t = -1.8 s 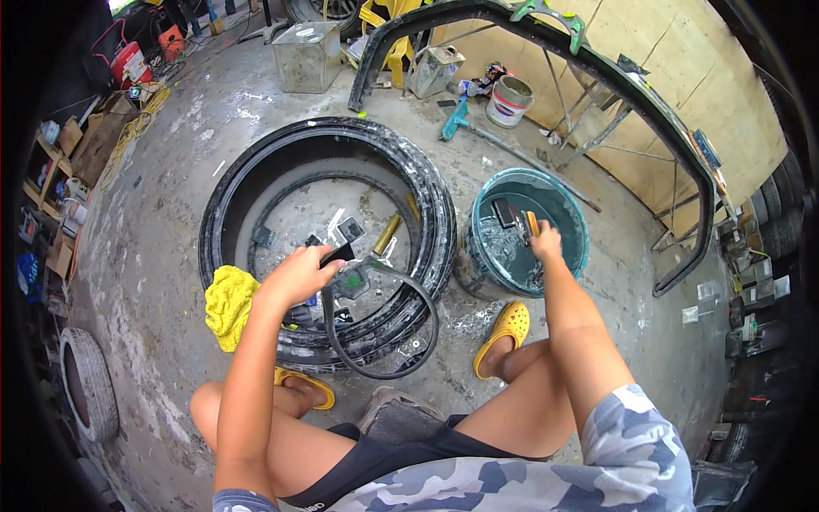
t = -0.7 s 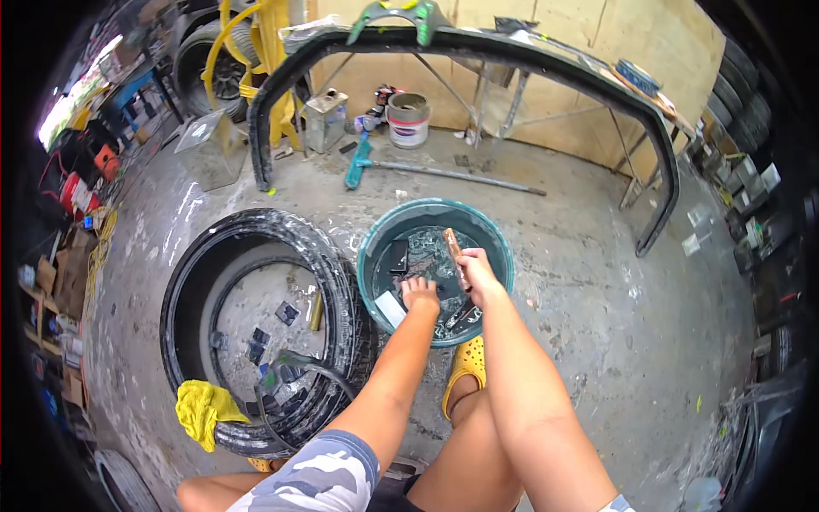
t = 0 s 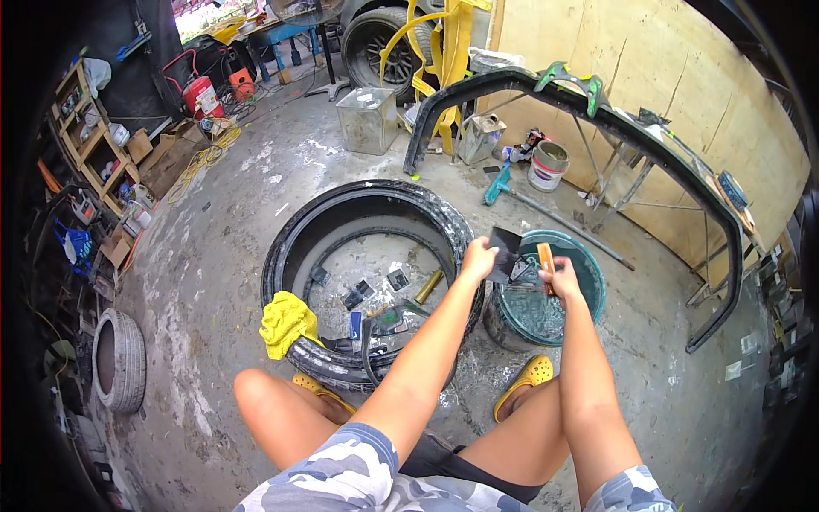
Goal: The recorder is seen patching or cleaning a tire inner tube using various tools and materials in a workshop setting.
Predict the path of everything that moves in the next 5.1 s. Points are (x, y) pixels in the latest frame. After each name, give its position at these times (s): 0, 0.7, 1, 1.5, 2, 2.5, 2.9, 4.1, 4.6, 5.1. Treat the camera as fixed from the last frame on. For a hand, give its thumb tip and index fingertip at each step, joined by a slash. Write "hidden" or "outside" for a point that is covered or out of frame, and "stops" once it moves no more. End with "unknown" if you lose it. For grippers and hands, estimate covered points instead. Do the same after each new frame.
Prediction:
wooden sanding block: (546, 262) (447, 257) (439, 255) (436, 254) (342, 268) (321, 300) (341, 292) (366, 319) (373, 344) (376, 350)
black sandpaper sheet: (503, 253) (435, 265) (428, 261) (445, 251) (335, 263) (331, 293) hidden (369, 294) (382, 343) (385, 345)
small razor blade: hidden hidden hidden hidden hidden hidden hidden (526, 292) (474, 337) (471, 339)
left hand: (499, 248)/(494, 241) (420, 251)/(459, 250) (411, 253)/(438, 233) (425, 252)/(442, 241) (346, 277)/(336, 266) (323, 308)/(318, 291) (341, 300)/(336, 281) (383, 309)/(380, 305) (375, 320)/(379, 328) (373, 326)/(383, 331)
right hand: (540, 274)/(551, 263) (455, 281)/(457, 252) (451, 280)/(449, 248) (438, 289)/(443, 258) (416, 224)/(413, 221) (383, 192)/(378, 185) (449, 185)/(448, 180) (523, 295)/(524, 289) (471, 335)/(472, 329) (469, 336)/(472, 330)

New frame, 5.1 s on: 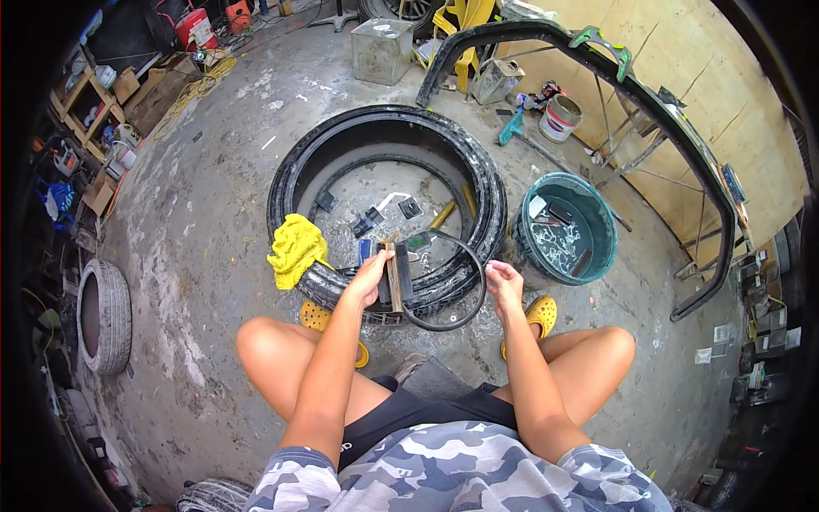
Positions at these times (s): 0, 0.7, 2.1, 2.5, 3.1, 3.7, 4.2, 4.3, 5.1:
wooden sanding block: (393, 278) (400, 282) (399, 253) (408, 256) (422, 262) (427, 267) (429, 280) (425, 281) (421, 285)
black sandpaper sheet: (403, 273) (417, 278) (415, 244) (425, 249) (443, 256) (447, 263) (448, 277) (444, 279) (439, 284)
small razor blade: (489, 270) (502, 280) (461, 248) (446, 243) (455, 250) (456, 224) (465, 258) (466, 260) (459, 264)
left hand: (391, 252)/(400, 258) (403, 250)/(409, 261) (386, 215)/(407, 219) unknown
right hand: (488, 268)/(489, 261) (501, 279)/(503, 274) (462, 254)/(466, 244) (452, 251)/(452, 241) (466, 253)/(464, 247) (460, 231)/(459, 222) (472, 262)/(471, 251) (474, 265)/(474, 254) (475, 282)/(465, 261)

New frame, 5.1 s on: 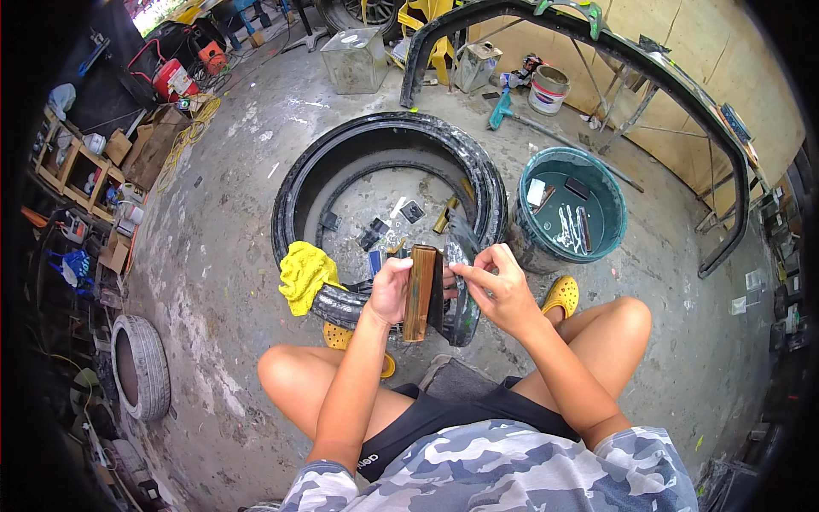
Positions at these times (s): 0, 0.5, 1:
wooden sanding block: (418, 294) (419, 291) (429, 314)
black sandpaper sheet: (436, 291) (437, 292) (449, 316)
small razor blade: (452, 268) (458, 262) (474, 248)
left hand: (404, 258)/(443, 260) (404, 258)/(440, 257) (446, 294)/(456, 287)
right hand: (472, 282)/(456, 264) (469, 273)/(463, 256) (475, 259)/(480, 239)

